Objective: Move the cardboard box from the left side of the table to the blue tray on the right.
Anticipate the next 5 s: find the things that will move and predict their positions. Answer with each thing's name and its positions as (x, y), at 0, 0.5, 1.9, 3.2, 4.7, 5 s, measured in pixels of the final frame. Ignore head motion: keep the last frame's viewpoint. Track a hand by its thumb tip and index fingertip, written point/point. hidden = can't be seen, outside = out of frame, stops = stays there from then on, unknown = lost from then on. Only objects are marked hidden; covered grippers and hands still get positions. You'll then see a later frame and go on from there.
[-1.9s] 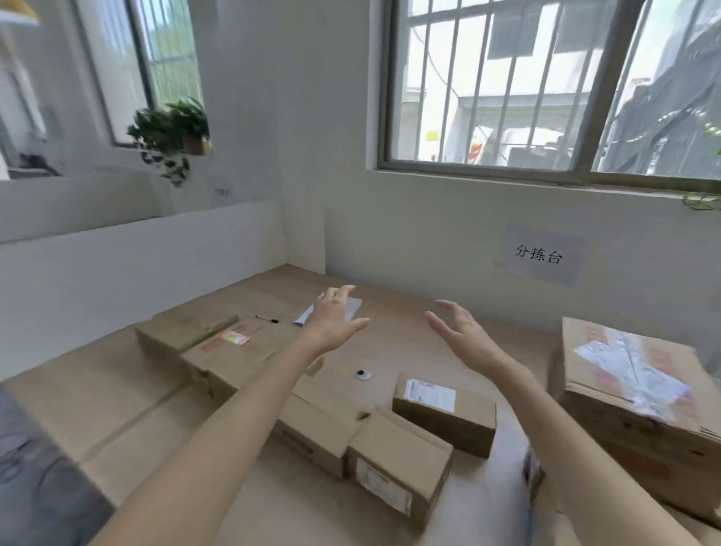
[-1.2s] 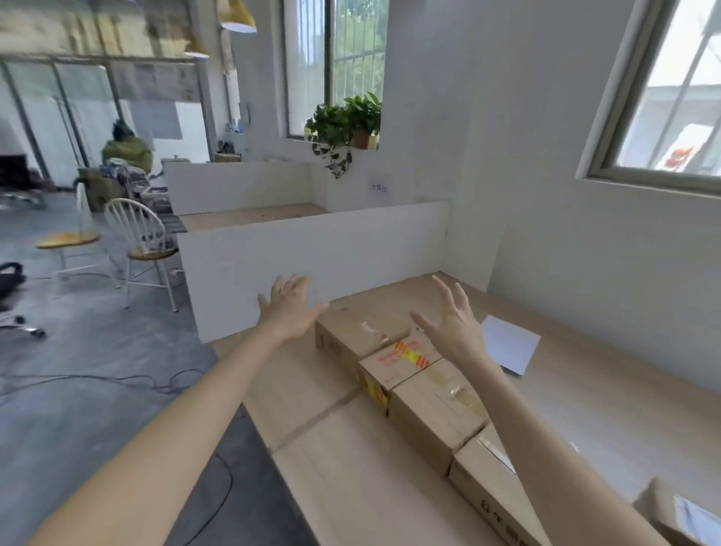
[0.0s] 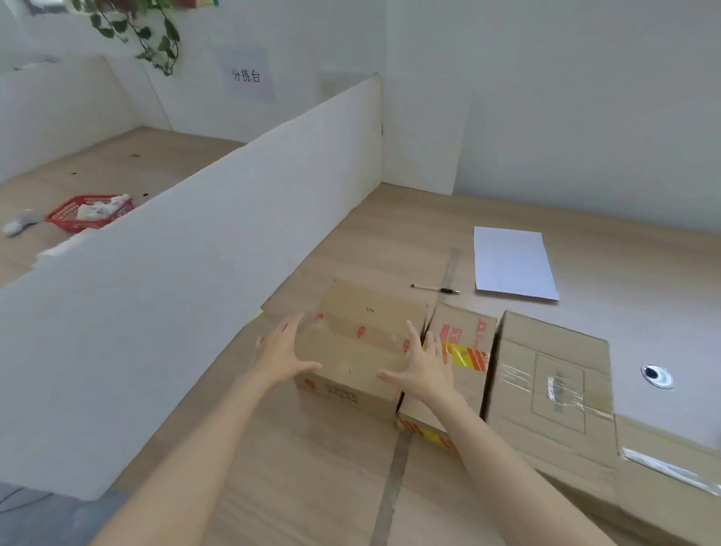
cardboard box with red oval logos: (358, 349) (358, 342) (674, 257) hidden hidden hidden
left hand: (325, 367)/(300, 310) (314, 389)/(316, 322) (577, 284)/(593, 174) unknown
right hand: (377, 368)/(412, 318) (364, 396)/(395, 341) (718, 346)/outside unknown

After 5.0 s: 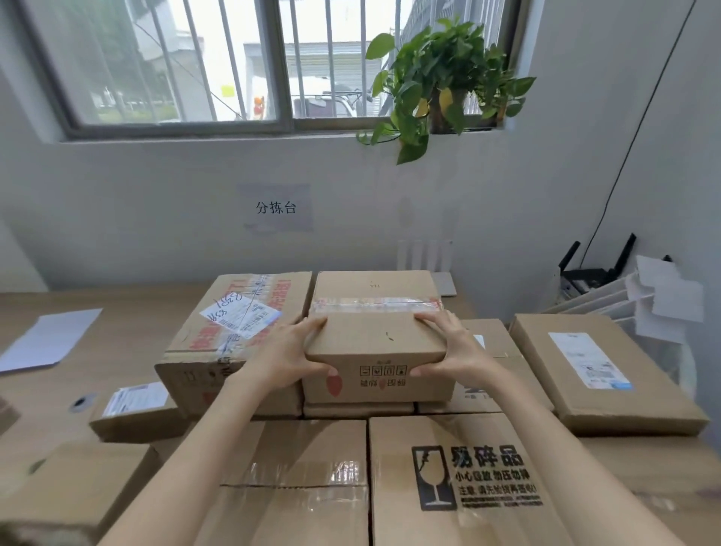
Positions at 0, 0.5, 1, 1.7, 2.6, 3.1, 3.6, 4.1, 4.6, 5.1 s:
left hand: (340, 371)/(328, 311) (340, 380)/(327, 320) (342, 376)/(327, 320) (115, 336)/(114, 305) outside outside outside outside outside outside
right hand: (410, 372)/(415, 312) (411, 377)/(416, 318) (404, 345)/(419, 311) (241, 309)/(263, 276) outside outside outside outside outside outside

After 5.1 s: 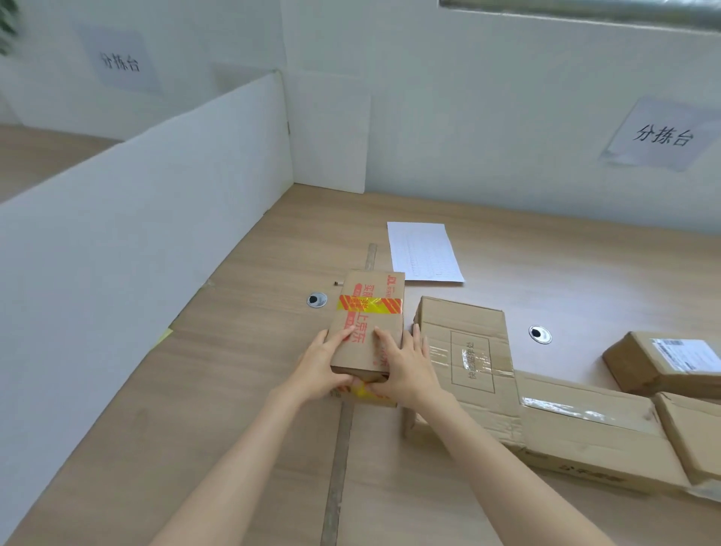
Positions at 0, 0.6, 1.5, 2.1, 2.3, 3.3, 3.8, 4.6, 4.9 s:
narrow cardboard box with yellow and red tape: (368, 331) (579, 237) hidden hidden hidden outside outside outside outside
left hand: (358, 383)/(354, 325) (589, 284)/(564, 206) unknown
right hand: (358, 379)/(379, 322) (566, 295)/(609, 217) unknown

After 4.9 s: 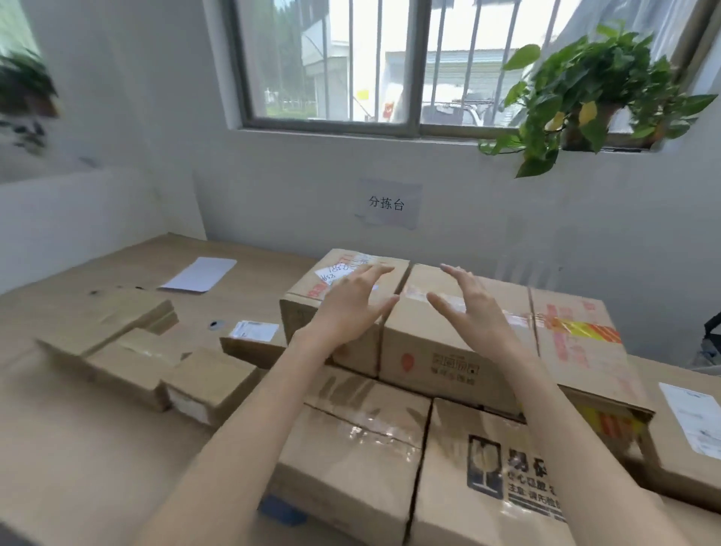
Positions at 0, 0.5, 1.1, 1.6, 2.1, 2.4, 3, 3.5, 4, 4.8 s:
plain cardboard box with square outline print: (104, 323) (104, 323) (104, 323) (104, 323) (103, 321) (108, 322) (105, 295) (99, 250) (126, 243) (307, 357)
left hand: (397, 293)/(394, 265) (79, 304)/(81, 274) outside (0, 321)/outside (40, 343)/(63, 307) (42, 351)/(75, 309) (42, 313)/(78, 281) (33, 256)/(69, 226) (27, 241)/(90, 209) (185, 359)/(266, 285)
right hand: (429, 293)/(441, 265) (106, 300)/(137, 270) outside/(41, 274) (43, 332)/(86, 307) (60, 353)/(106, 323) (63, 354)/(108, 322) (63, 321)/(104, 294) (48, 270)/(95, 241) (62, 263)/(115, 229) (199, 409)/(301, 355)

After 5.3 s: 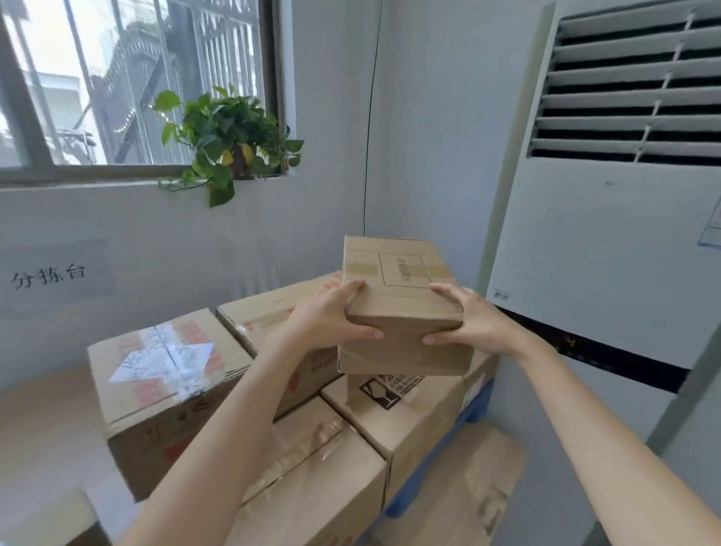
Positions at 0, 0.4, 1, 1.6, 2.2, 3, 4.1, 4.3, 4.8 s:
plain cardboard box with square outline print: (403, 304) (421, 270) (416, 265) (407, 290) (403, 290) (402, 291) hidden hidden hidden
left hand: (383, 332)/(363, 277) (414, 287)/(391, 250) (436, 274)/(408, 248) (430, 296)/(402, 271) (431, 297)/(407, 278) (434, 292)/(407, 277) (53, 472)/(8, 457) outside unknown
right hand: (421, 340)/(427, 282) (445, 292)/(439, 248) (451, 279)/(432, 246) (443, 301)/(423, 271) (441, 303)/(421, 272) (443, 302)/(421, 271) (179, 360)/(168, 329) outside outside

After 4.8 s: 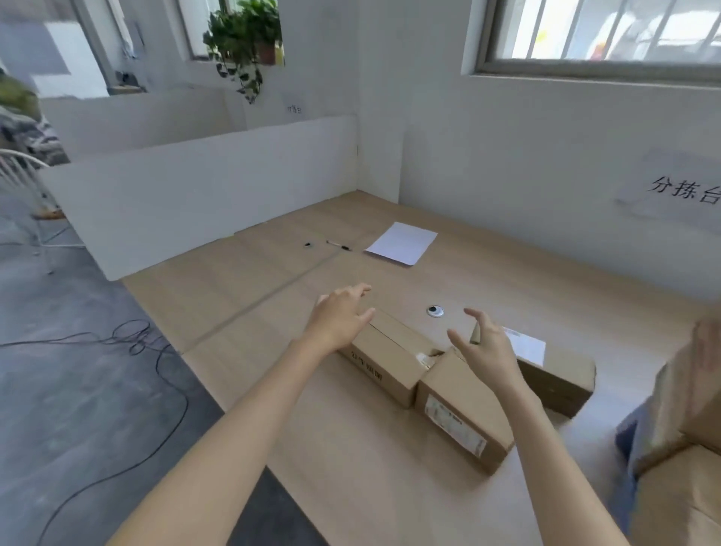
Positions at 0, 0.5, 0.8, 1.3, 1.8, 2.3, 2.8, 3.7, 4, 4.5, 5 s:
long cardboard box with black lettering and clear tape: (386, 353) (387, 341) (388, 341) (366, 335) (373, 278) (460, 264) outside outside outside outside outside
left hand: (374, 305)/(371, 285) (362, 349)/(365, 305) (352, 358)/(372, 312) (334, 350)/(351, 312) (344, 291)/(355, 255) (424, 259)/(434, 215) (641, 423)/(657, 356) outside outside outside outside
right hand: (448, 328)/(464, 309) (404, 360)/(428, 344) (394, 377)/(424, 349) (379, 380)/(407, 346) (390, 308)/(427, 283) (498, 303)/(560, 279) outside outside outside outside outside

